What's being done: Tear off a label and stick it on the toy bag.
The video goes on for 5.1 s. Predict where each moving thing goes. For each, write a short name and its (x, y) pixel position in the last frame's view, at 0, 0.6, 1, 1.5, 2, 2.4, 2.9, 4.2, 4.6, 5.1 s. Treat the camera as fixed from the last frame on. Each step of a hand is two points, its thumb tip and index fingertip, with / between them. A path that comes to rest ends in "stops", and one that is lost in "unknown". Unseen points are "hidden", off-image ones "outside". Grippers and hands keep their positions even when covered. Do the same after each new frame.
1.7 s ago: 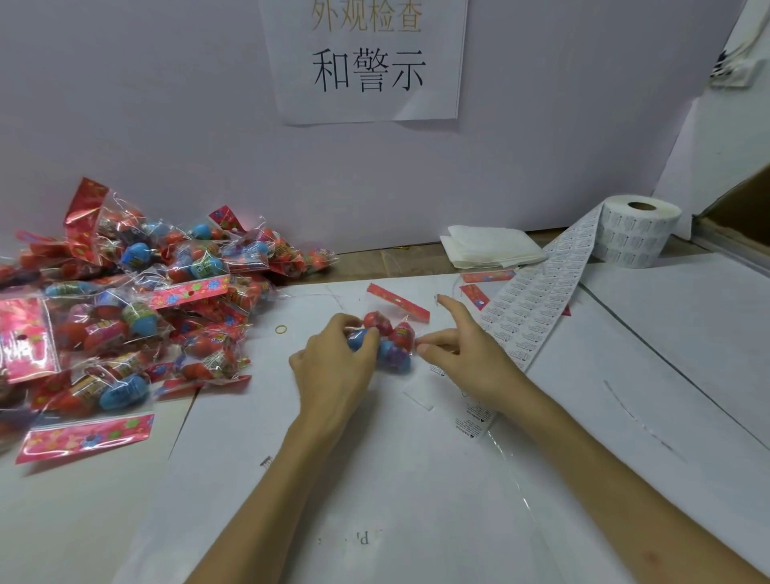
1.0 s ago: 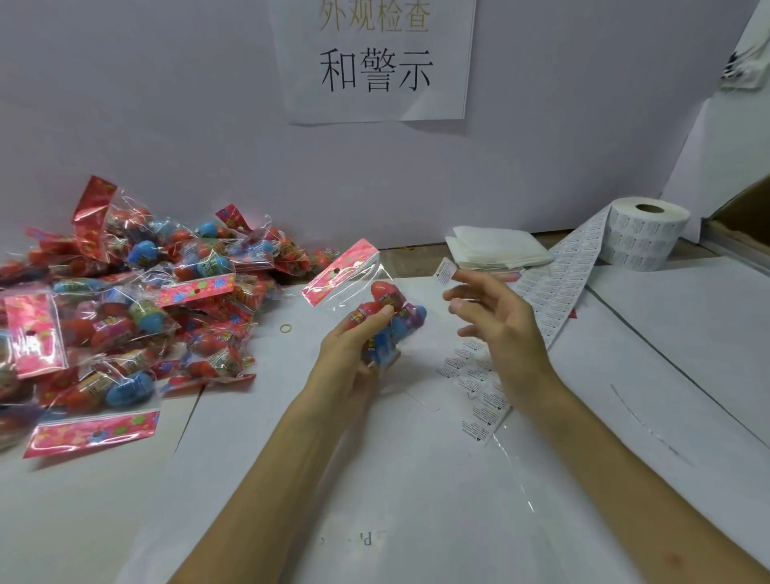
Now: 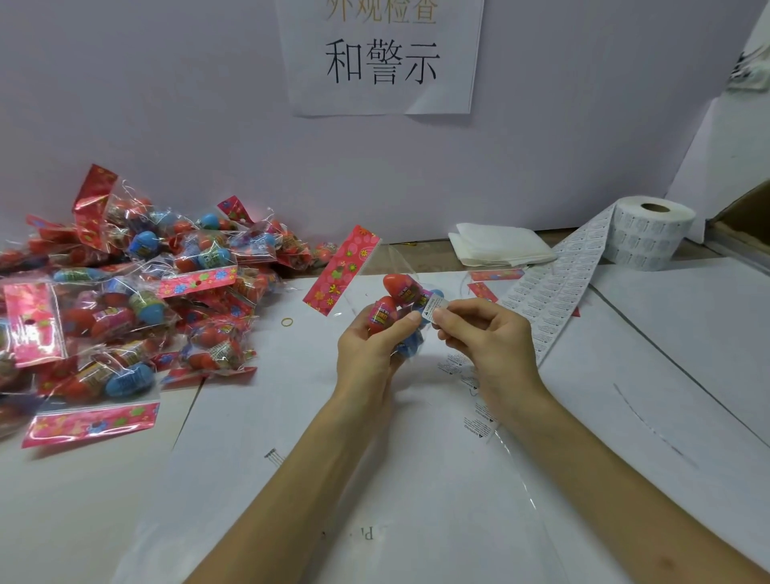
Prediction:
clear bag of red and blue toy eggs: (383, 301) (380, 299) (388, 295) (389, 294) (392, 293) (389, 297) (396, 300) (393, 305) (392, 303) (401, 303)
small white printed label: (433, 308) (435, 306) (438, 306) (436, 307) (432, 312) (435, 315) (437, 321) (432, 317) (430, 316) (440, 334)
right hand: (432, 311)/(441, 307) (435, 309)/(439, 306) (436, 309)/(442, 306) (438, 310)/(441, 312) (436, 309)/(443, 320) (439, 296)/(475, 346) (433, 307)/(444, 313) (426, 331)/(438, 311) (446, 311)/(437, 316) (444, 321)/(444, 329)

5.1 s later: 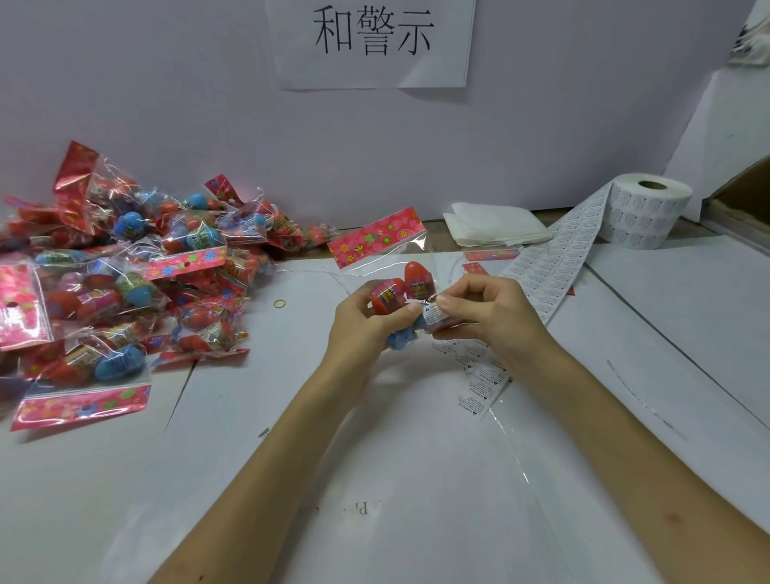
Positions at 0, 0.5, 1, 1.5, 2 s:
small white printed label: (434, 313) (430, 314) (428, 307) (423, 308) (423, 303)
left hand: (419, 306)/(401, 287) (428, 320)/(406, 292) (425, 304)/(403, 285) (413, 303)/(402, 290) (408, 300)/(396, 288)
right hand: (438, 300)/(438, 308) (437, 299)/(434, 309) (428, 298)/(433, 300) (431, 298)/(426, 298) (420, 321)/(426, 298)

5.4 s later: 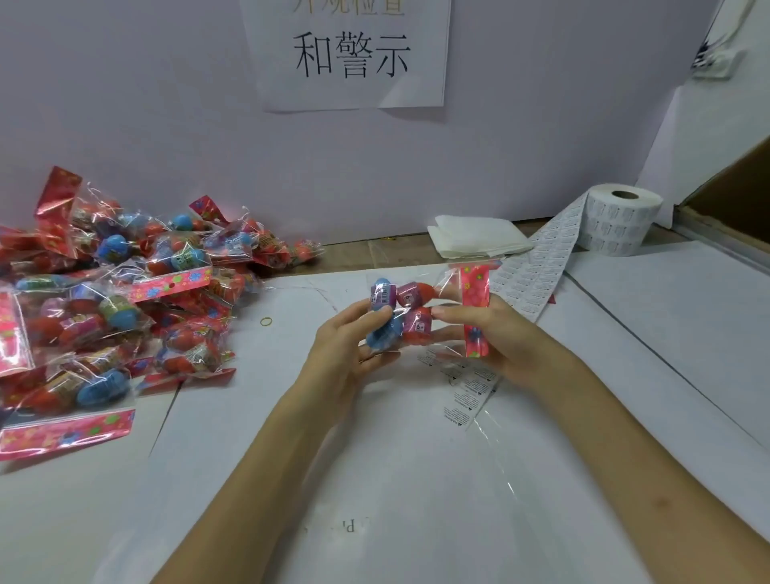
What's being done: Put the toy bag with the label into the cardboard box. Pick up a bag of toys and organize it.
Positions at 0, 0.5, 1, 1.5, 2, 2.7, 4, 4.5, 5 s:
clear bag of red and orange toy eggs: (290, 253) (290, 253) (290, 253) (290, 253) (290, 253) (309, 245) (386, 319) (387, 324) (391, 327)

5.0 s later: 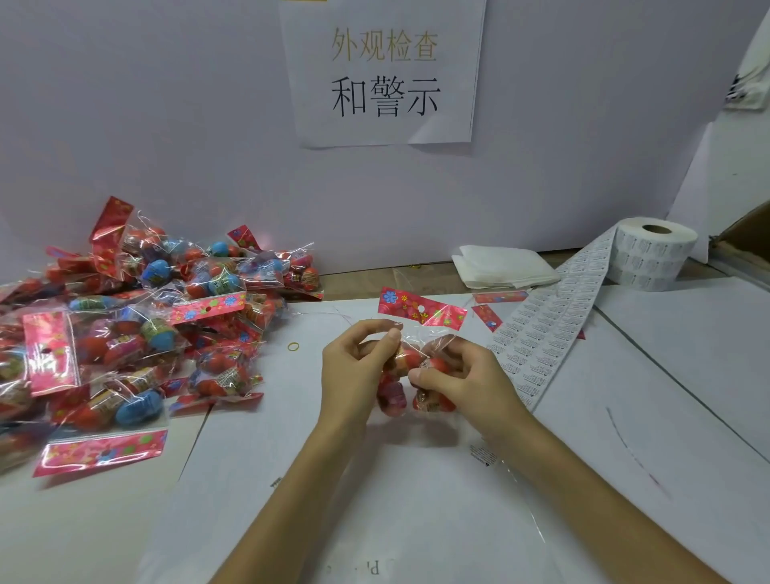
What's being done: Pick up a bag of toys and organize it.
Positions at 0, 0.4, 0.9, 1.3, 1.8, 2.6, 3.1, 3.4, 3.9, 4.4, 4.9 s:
clear bag of red and orange toy eggs: (416, 359) (437, 349) (431, 360) (450, 316) (442, 306) (441, 325) (456, 356) (457, 354) (451, 399) (444, 390) (418, 357)
left hand: (396, 330)/(400, 325) (417, 330)/(425, 335) (405, 339)/(414, 337) (426, 341)/(435, 344) (429, 377)/(425, 341) (420, 343)/(424, 336) (444, 369)/(447, 350) (440, 362)/(449, 348) (457, 381)/(456, 394) (446, 368)/(444, 378) (413, 339)/(415, 351)
right hand: (407, 373)/(414, 358) (428, 359)/(438, 344) (462, 328)/(458, 334) (493, 308)/(486, 301) (488, 313)/(483, 303) (499, 306)/(499, 294) (456, 337)/(481, 286) (474, 317)/(488, 288) (449, 341)/(448, 311) (453, 329)/(461, 293) (435, 344)/(434, 352)

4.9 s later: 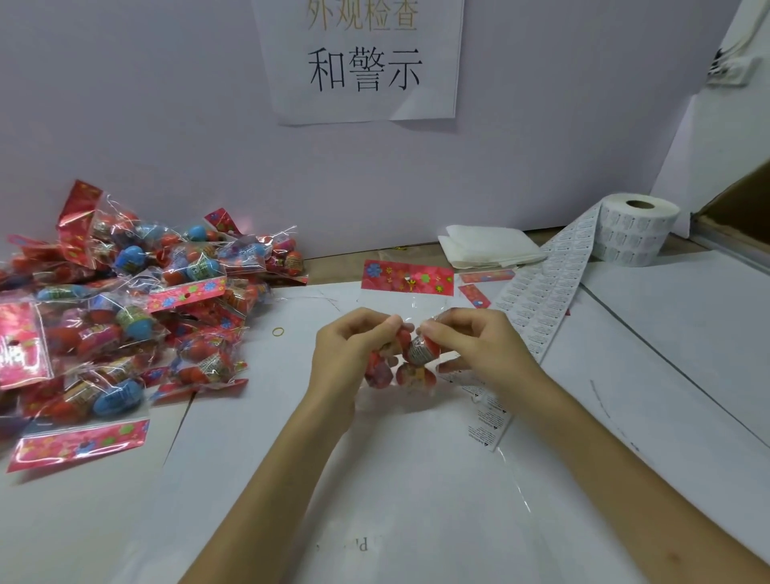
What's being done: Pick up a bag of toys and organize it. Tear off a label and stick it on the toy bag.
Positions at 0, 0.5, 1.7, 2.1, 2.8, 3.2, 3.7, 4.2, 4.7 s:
clear bag of red and orange toy eggs: (404, 337) (410, 332) (396, 321) (383, 312) (365, 321) (368, 322) (412, 344) (391, 332) (401, 334)
left hand: (398, 319)/(401, 331) (376, 297)/(405, 304) (396, 316)/(401, 306) (374, 305)/(391, 304) (364, 303)/(376, 304) (368, 306)/(383, 309) (414, 339)/(431, 346) (390, 328)/(409, 322) (406, 334)/(429, 334)
right hand: (421, 323)/(420, 331) (425, 309)/(434, 332) (427, 314)/(428, 296) (451, 312)/(439, 307) (449, 379)/(439, 357) (447, 376)/(423, 356) (436, 339)/(432, 332) (427, 347)/(434, 324) (432, 334)/(438, 332)

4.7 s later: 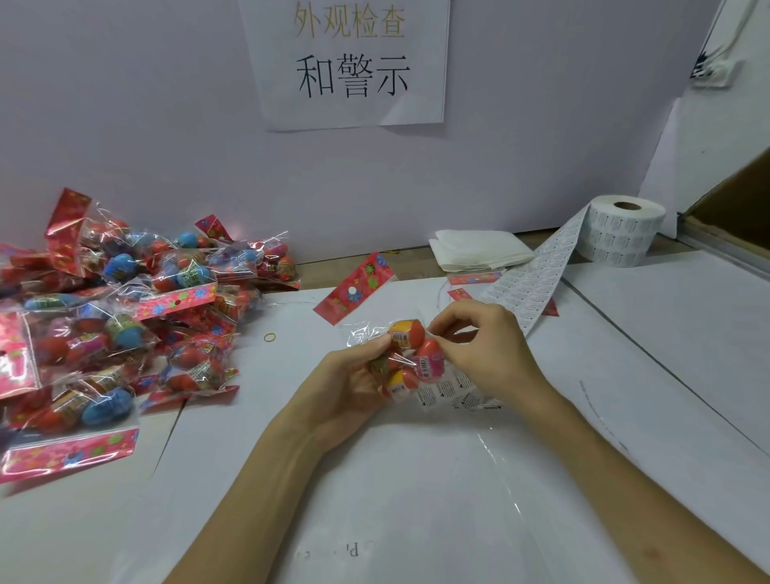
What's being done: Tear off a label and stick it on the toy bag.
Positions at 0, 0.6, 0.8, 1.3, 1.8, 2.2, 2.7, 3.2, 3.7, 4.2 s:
clear bag of red and orange toy eggs: (391, 338) (389, 338) (390, 340) (394, 341) (394, 342) (394, 341) (371, 327) (366, 311) (362, 310) (368, 314)
small white printed label: hidden hidden hidden hidden hidden hidden (466, 313) (434, 312) (428, 306) (427, 319)
left hand: (396, 338)/(419, 337) (393, 337)/(418, 331) (392, 336)/(421, 336) (400, 334)/(426, 333) (403, 337)/(425, 334) (402, 338)/(426, 335) (379, 329)/(397, 326) (365, 307)/(397, 300) (358, 304)/(390, 293) (369, 313)/(395, 303)
right hand: (422, 337)/(428, 335) (439, 322)/(438, 328) (425, 335)/(428, 334) (430, 331)/(432, 333) (435, 337)/(434, 340) (431, 329)/(430, 337) (468, 301)/(463, 316) (444, 300)/(444, 307) (456, 290)/(432, 308) (424, 316)/(418, 324)

